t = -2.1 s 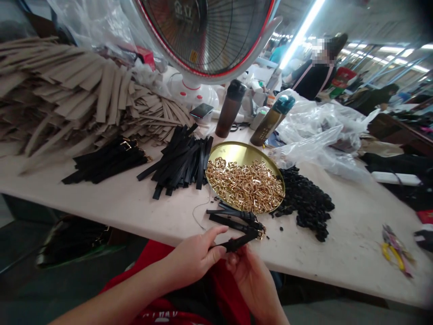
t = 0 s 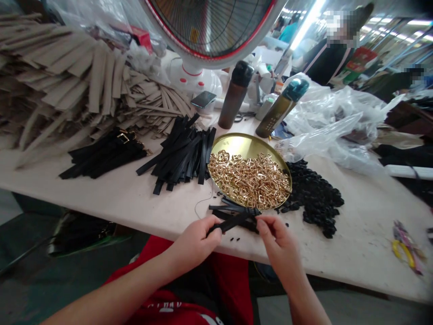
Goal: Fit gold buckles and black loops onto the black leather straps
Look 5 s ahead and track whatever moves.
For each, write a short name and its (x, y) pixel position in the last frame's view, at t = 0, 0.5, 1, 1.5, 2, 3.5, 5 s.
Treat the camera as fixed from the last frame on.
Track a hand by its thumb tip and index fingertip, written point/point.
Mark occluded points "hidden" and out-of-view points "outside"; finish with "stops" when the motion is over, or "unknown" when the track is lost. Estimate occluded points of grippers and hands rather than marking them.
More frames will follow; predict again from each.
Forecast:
black leather strap: (231, 222) (222, 220) (222, 245) (225, 250) (228, 238) (236, 286) (245, 269)
gold buckle: hidden (265, 206) (234, 264) (236, 256) (244, 244) (223, 280) (238, 269)
left hand: (221, 233)/(228, 235) (220, 230)/(221, 241) (227, 262)/(225, 262) (229, 264)/(230, 257) (229, 249)/(225, 260) (230, 296)/(216, 298) (242, 275)/(244, 271)
right hand: (257, 222)/(254, 221) (260, 206)/(260, 210) (234, 272)/(234, 257) (235, 262)/(235, 249) (244, 253)/(241, 251) (230, 291)/(231, 287) (266, 262)/(256, 256)

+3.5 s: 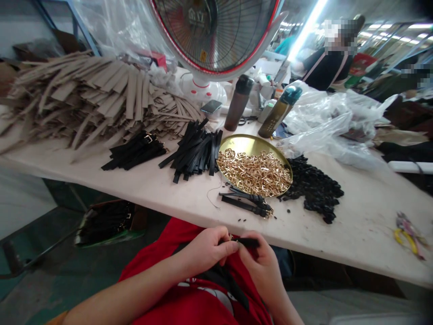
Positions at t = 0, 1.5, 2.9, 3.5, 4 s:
black leather strap: (244, 242) (251, 232) (246, 231) (244, 234) (248, 227)
gold buckle: (233, 238) (245, 232) hidden hidden hidden
left hand: (240, 246)/(229, 251) (248, 234)/(250, 234) (244, 233)/(245, 240) (243, 237)/(245, 247) (249, 230)/(251, 239)
right hand: (239, 246)/(240, 244) (268, 226)/(259, 225) (266, 231)/(265, 229) (260, 233)/(259, 229) (259, 227)/(257, 225)

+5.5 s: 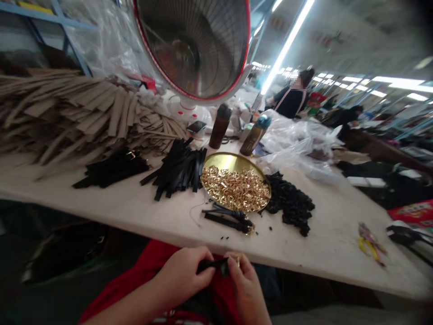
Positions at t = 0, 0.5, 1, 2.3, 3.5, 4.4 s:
black leather strap: (214, 264) (220, 268) (223, 286) outside outside (205, 306)
gold buckle: (236, 259) (237, 268) (238, 290) hidden hidden hidden
left hand: (211, 272)/(213, 270) (217, 274)/(219, 271) (216, 289)/(218, 285) outside outside (201, 316)/outside
right hand: (229, 262)/(227, 263) (227, 264)/(227, 266) (223, 286)/(222, 287) outside outside (212, 304)/(211, 300)

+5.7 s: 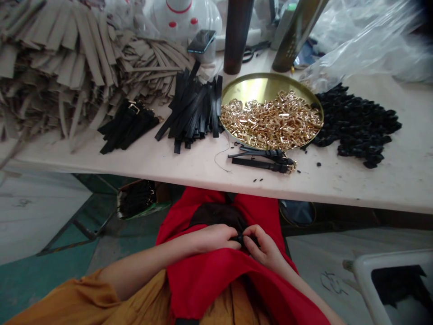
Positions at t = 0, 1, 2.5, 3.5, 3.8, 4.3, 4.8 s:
left hand: (238, 247)/(236, 250) (235, 242)/(236, 249) (241, 252)/(236, 254) (240, 244)/(236, 244) (236, 243)/(238, 250) (238, 245)/(239, 241) (240, 241)/(240, 239)
right hand: (246, 238)/(244, 239) (247, 243)/(248, 246) (250, 241)/(248, 244) (248, 245)/(248, 249) (248, 246)/(246, 248) (249, 241)/(248, 243) (250, 239)/(248, 238)

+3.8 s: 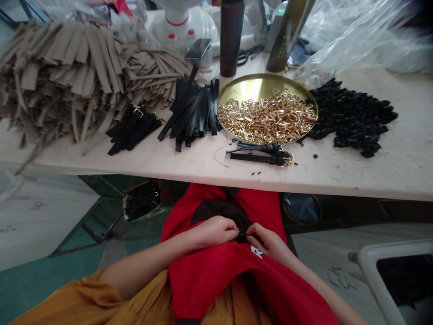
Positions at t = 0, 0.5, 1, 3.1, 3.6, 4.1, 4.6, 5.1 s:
black leather strap: (242, 236) (242, 232) (246, 227) hidden hidden hidden hidden hidden
bunch of buckled black straps: (260, 154) (260, 154) (260, 154) (128, 116) (133, 119) hidden hidden hidden
black leather strap: hidden hidden hidden hidden hidden (173, 110) (233, 168) (251, 191)
left hand: (236, 234)/(239, 241) (238, 235)/(239, 233) (241, 232)/(240, 231) (133, 116)/(115, 93) (139, 133)/(125, 107) (168, 115)/(169, 111) (233, 169)/(232, 165) (220, 181)/(218, 178)
right hand: (248, 238)/(247, 240) (249, 233)/(249, 234) (250, 230)/(248, 230) unknown

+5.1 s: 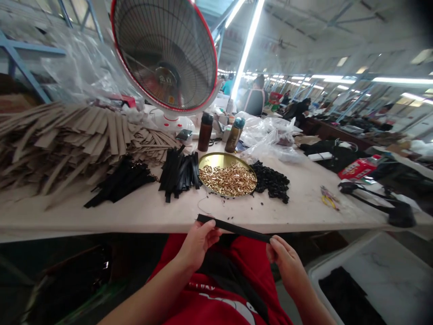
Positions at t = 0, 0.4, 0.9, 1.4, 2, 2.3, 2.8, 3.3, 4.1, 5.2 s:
black leather strap: (235, 228) (240, 227) (241, 201) (238, 200) (248, 197) (248, 206) (243, 215) (243, 215) (232, 186) (228, 197)
small black loop: hidden hidden (271, 194) (261, 202) (257, 196) (255, 202) (248, 214) (246, 212) hidden hidden
gold buckle: hidden hidden hidden hidden hidden hidden hidden hidden (239, 183) (235, 202)
left hand: (215, 223)/(212, 222) (241, 236)/(244, 238) (245, 199)/(249, 196) (242, 197)/(245, 198) (247, 197)/(248, 205) (246, 207)/(246, 216) (242, 214)/(239, 223) (240, 213)/(239, 222) (230, 189)/(232, 193) (231, 205)/(231, 209)
right hand: (270, 239)/(273, 256) (252, 215)/(251, 225) (271, 195)/(273, 194) (263, 202)/(262, 202) (260, 194)/(257, 193) (257, 200)/(255, 200) (249, 211)/(249, 213) (247, 212)/(247, 214) (240, 185)/(239, 187) (236, 205)/(232, 204)

